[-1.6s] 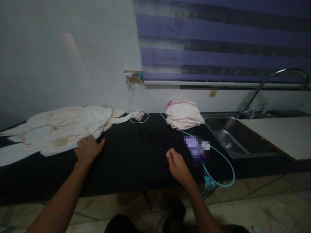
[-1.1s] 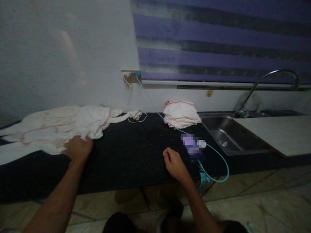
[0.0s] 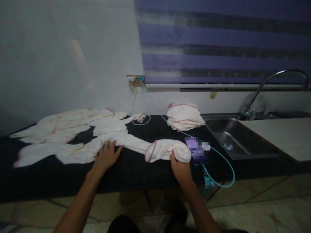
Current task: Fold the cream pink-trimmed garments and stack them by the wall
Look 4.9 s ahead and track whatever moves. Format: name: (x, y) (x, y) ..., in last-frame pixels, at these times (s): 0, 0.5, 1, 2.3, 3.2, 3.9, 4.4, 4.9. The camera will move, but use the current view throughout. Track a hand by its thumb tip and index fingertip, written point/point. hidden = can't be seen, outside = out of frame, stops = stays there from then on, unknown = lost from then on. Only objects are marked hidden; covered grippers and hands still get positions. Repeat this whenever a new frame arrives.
long cream pink-trimmed garment: (117, 140) (117, 144) (131, 143) (143, 143) (156, 139) (174, 128) (169, 132) (170, 133)
left hand: (122, 147)/(116, 142) (125, 150)/(125, 146) (153, 142)/(145, 136) (139, 144)/(136, 137) (142, 147)/(138, 137) (172, 131)/(167, 133) unknown
right hand: (171, 153)/(170, 147) (163, 168)/(158, 152) (170, 153)/(171, 154) (158, 168)/(156, 164) (165, 158)/(163, 154) (169, 157)/(166, 154) (171, 160)/(169, 158) (178, 166)/(173, 156)

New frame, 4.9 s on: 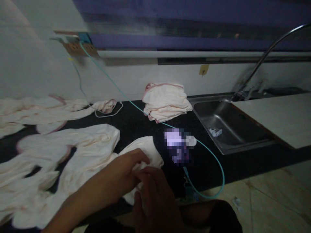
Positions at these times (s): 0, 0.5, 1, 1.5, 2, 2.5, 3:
long cream pink-trimmed garment: (87, 165) (88, 171) (97, 160) (100, 155) (97, 156) stops
left hand: (142, 175)/(151, 170) (153, 149)/(150, 142) (154, 133)/(152, 139) (153, 141)/(156, 133) (159, 136)/(156, 126) (150, 157)/(158, 140) (151, 161)/(157, 153)
right hand: (144, 190)/(135, 176) (136, 204)/(134, 185) (144, 197)/(141, 198) (136, 215)/(139, 198) (145, 170)/(137, 164) (142, 171)/(131, 160) (141, 124)/(138, 119)

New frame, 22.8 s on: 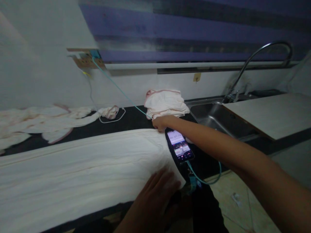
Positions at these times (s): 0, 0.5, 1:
long cream pink-trimmed garment: (87, 175) (93, 170) (92, 182)
left hand: (166, 199)/(179, 181) (167, 178)/(172, 162) (168, 192)/(178, 180)
right hand: (162, 129)/(157, 128) (155, 123)/(151, 122) (171, 169)/(168, 171)

